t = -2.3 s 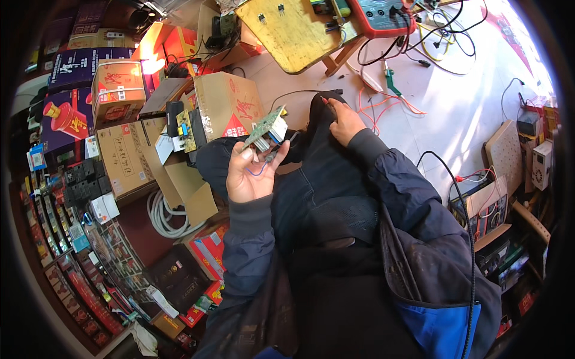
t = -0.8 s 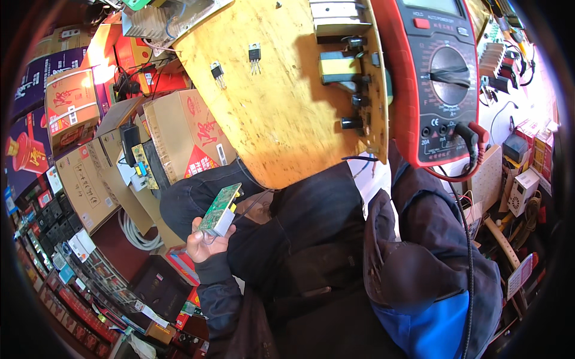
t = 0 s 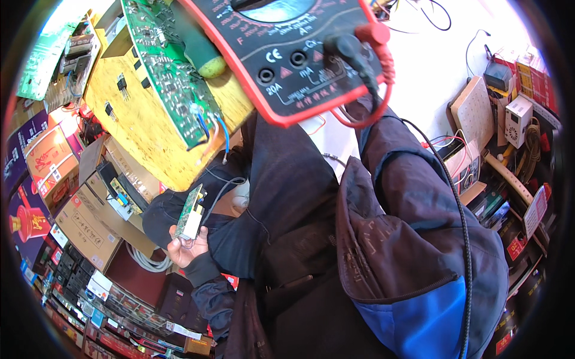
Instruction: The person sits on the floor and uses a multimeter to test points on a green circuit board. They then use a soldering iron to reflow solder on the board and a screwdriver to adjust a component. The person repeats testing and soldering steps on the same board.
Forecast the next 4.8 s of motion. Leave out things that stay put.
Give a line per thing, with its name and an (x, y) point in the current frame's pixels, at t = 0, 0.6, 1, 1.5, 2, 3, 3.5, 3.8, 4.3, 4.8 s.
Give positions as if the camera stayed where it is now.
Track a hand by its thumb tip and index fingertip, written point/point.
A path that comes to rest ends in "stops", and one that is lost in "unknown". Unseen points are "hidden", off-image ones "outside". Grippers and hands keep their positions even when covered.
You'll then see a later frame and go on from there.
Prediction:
green circuit board with silver heatsink and wires: (190, 215) (189, 210) (188, 198) (194, 214) (168, 254) (153, 216) (154, 216) (156, 216) (157, 222) (155, 223)
green-handled soldering iron: hidden hidden (373, 108) (411, 189) (340, 289) (465, 163) (347, 72) hidden hidden hidden
left hand: (176, 242)/(172, 228) (172, 240)/(172, 229) (169, 233)/(171, 228) (178, 258)/(175, 255) (174, 281)/(169, 275) (150, 241)/(155, 242) (146, 241)/(148, 239) (147, 244)/(144, 231) (148, 249)/(142, 234) (145, 254)/(141, 239)
right hand: (327, 78)/(322, 69) (328, 81)/(327, 69) (364, 120)/(372, 112) (409, 184)/(398, 177) (378, 243)/(361, 229) (470, 171)/(453, 157) (356, 74)/(349, 78) (340, 55)/(332, 58) (334, 62)/(333, 67) (327, 77)/(330, 81)

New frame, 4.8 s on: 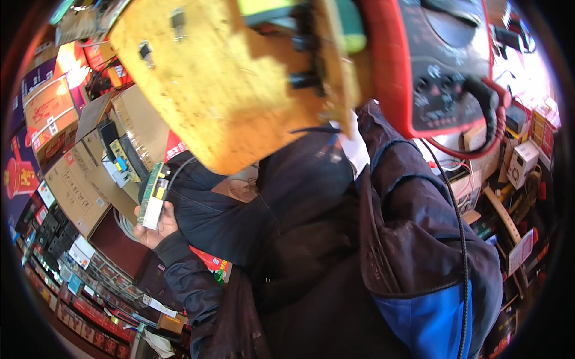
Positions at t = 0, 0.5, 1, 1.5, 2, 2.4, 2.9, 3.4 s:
green circuit board with silver heatsink and wires: (154, 196) (158, 197) (151, 193) (148, 200) (152, 192) (158, 188) (182, 248) (119, 334)
left hand: (138, 228)/(136, 212) (143, 227)/(140, 210) (136, 219)/(134, 203) (134, 221)/(134, 203) (137, 217)/(136, 202) (144, 217)/(145, 209) (177, 266)/(178, 264) (122, 328)/(116, 331)
right hand: (355, 77)/(357, 82) (342, 79)/(346, 84) (317, 83)/(321, 89) (320, 84)/(325, 90) (312, 89)/(320, 91) (339, 99)/(345, 92) (253, 205)/(236, 166) (92, 219)/(101, 190)

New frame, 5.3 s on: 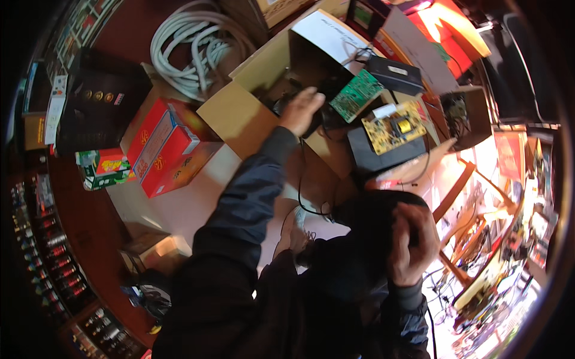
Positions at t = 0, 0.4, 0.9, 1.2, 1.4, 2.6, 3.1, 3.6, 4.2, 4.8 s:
green circuit board with yellow transformer and two heatsinks: hidden hidden hidden hidden hidden (287, 86) (286, 109) (295, 61) (392, 104) (389, 101)
left hand: (316, 97)/(311, 92) (356, 122)/(344, 103) (309, 74)/(308, 75) (326, 89)/(322, 89) (329, 86)/(325, 87) (291, 88)/(281, 84) (299, 108)/(284, 109) (290, 60)/(287, 62) (345, 120)/(338, 100) (300, 73)/(295, 72)
right hand: (407, 225)/(405, 212) (402, 222)/(396, 212) (384, 224)/(382, 213) (373, 239)/(376, 221) (376, 234)/(380, 224) (373, 236)/(383, 210) (382, 230)/(388, 214) (396, 198)/(392, 191) (401, 104)/(397, 91) (392, 111)/(395, 95)

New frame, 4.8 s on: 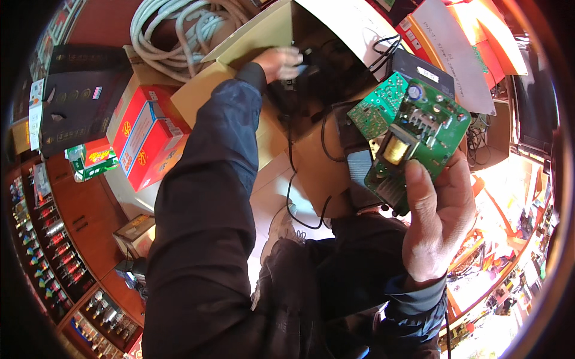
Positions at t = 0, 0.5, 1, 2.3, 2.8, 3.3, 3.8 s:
green circuit board with yellow transformer and two heatsinks: (416, 144) (434, 153) (425, 140) (399, 348) (403, 345) (405, 330) (403, 320)
left hand: (301, 56)/(297, 53) (289, 110)/(277, 115) (295, 107)/(288, 115) (392, 356)/(402, 345) (397, 350)/(406, 338) (394, 330)/(408, 322) (395, 317)/(404, 308)
right hand: (417, 166)/(426, 133) (438, 165)/(439, 141) (416, 150)/(419, 125) (400, 347)/(405, 340) (404, 341)/(409, 335) (406, 328)/(408, 319) (402, 323)/(406, 308)

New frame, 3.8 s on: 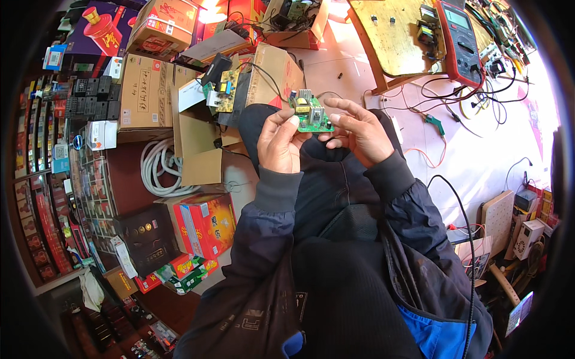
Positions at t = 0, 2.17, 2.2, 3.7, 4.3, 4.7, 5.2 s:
green circuit board with yellow transformer and two heatsinks: (311, 112) (385, 62) (385, 63) (392, 62) stops
red-tipped multimeter probe with red lead: hidden hidden hidden (417, 132) (384, 127) (358, 125) (295, 120)
black-tipped multimeter probe with black lead: hidden hidden hidden hidden hidden (353, 135) (288, 121)
left hand: (290, 120)/(290, 111) (365, 69)/(359, 52) (365, 69)/(359, 52) (430, 136)/(430, 145) (390, 149)/(400, 171) (333, 111)/(337, 115) (266, 101)/(267, 109)
right hand: (336, 115)/(325, 109) (428, 122)/(425, 107) (432, 127)/(428, 113) (417, 160)/(422, 121) (460, 134)/(432, 146) (504, 163)/(483, 172) (507, 168)/(489, 164)

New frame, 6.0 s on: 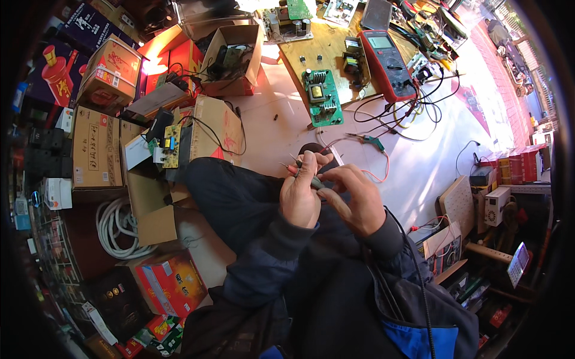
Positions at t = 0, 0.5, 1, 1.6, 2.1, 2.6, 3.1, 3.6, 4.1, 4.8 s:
red-tipped multimeter probe with red lead: (310, 176) (323, 168) (328, 178) (362, 179) (315, 190) (329, 180) (375, 145) (347, 128) (359, 119) (385, 130)
black-tipped multimeter probe with black lead: (304, 178) (317, 181) (314, 185) (301, 186) (307, 209) (310, 185) (286, 151) (288, 137) (288, 127) (296, 126)
left hand: (308, 156)/(321, 167) (309, 156)/(327, 158) (302, 156)/(326, 160) (275, 147)/(307, 145) (294, 153)/(325, 154) (316, 181)/(317, 163) (301, 147)/(302, 136) (301, 130)/(307, 123) (309, 119)/(310, 108) (319, 113)/(320, 108)
right hand: (323, 198)/(327, 179) (332, 184)/(340, 173) (353, 181)/(344, 156) (348, 182)/(347, 175) (312, 208)/(310, 197) (319, 189)/(322, 174) (358, 142)/(365, 123) (331, 130)/(339, 111) (334, 123)/(348, 104) (370, 125)/(378, 106)

